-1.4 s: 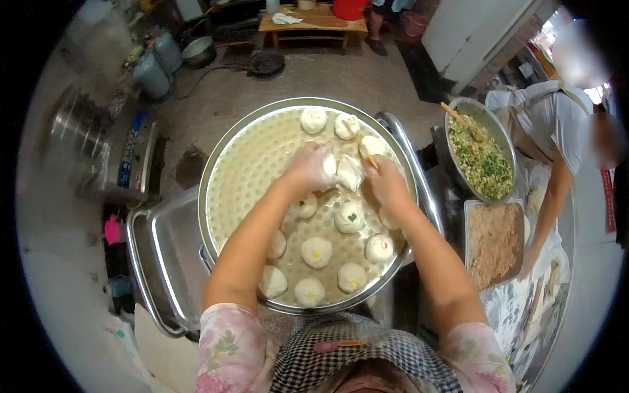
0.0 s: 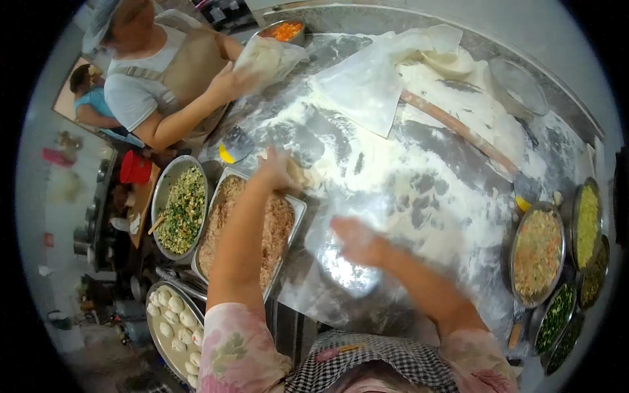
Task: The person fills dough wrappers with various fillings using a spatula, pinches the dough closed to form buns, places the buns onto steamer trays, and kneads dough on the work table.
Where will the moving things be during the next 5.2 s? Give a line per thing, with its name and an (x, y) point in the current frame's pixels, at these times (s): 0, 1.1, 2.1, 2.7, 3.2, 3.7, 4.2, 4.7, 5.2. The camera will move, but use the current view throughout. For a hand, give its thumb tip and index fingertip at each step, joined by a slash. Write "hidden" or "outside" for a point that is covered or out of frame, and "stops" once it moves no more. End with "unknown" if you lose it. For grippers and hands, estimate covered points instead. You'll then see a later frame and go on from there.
large lump of dough: (298, 175) (386, 248) (388, 260) (386, 257) (387, 235) (385, 264) (383, 279) (386, 246) (390, 238)
left hand: (301, 188)/(288, 150) (369, 220)/(351, 191) (387, 233)/(384, 213) (376, 200)/(377, 195) (392, 202)/(390, 199) (388, 230)/(392, 221) (384, 260)/(384, 249) (343, 210)/(339, 202) (399, 204)/(393, 200)
right hand: (342, 252)/(338, 221) (431, 196)/(445, 169) (372, 257)/(378, 229) (392, 215)/(399, 201) (389, 216)/(395, 203) (392, 235)/(395, 224) (387, 261)/(389, 248) (440, 221)/(439, 209) (397, 205)/(399, 200)

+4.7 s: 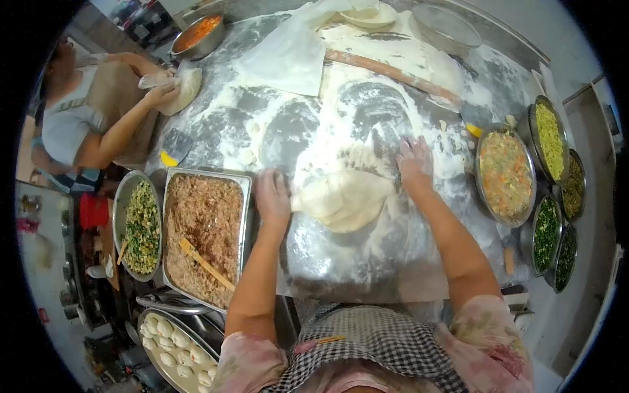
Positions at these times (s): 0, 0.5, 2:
large lump of dough: (343, 199) (345, 190) (351, 233)
left hand: (289, 174)/(283, 168) (344, 152)/(337, 152) (346, 202)/(344, 190)
right hand: (392, 161)/(388, 150) (343, 155)/(344, 150) (349, 203)/(353, 194)

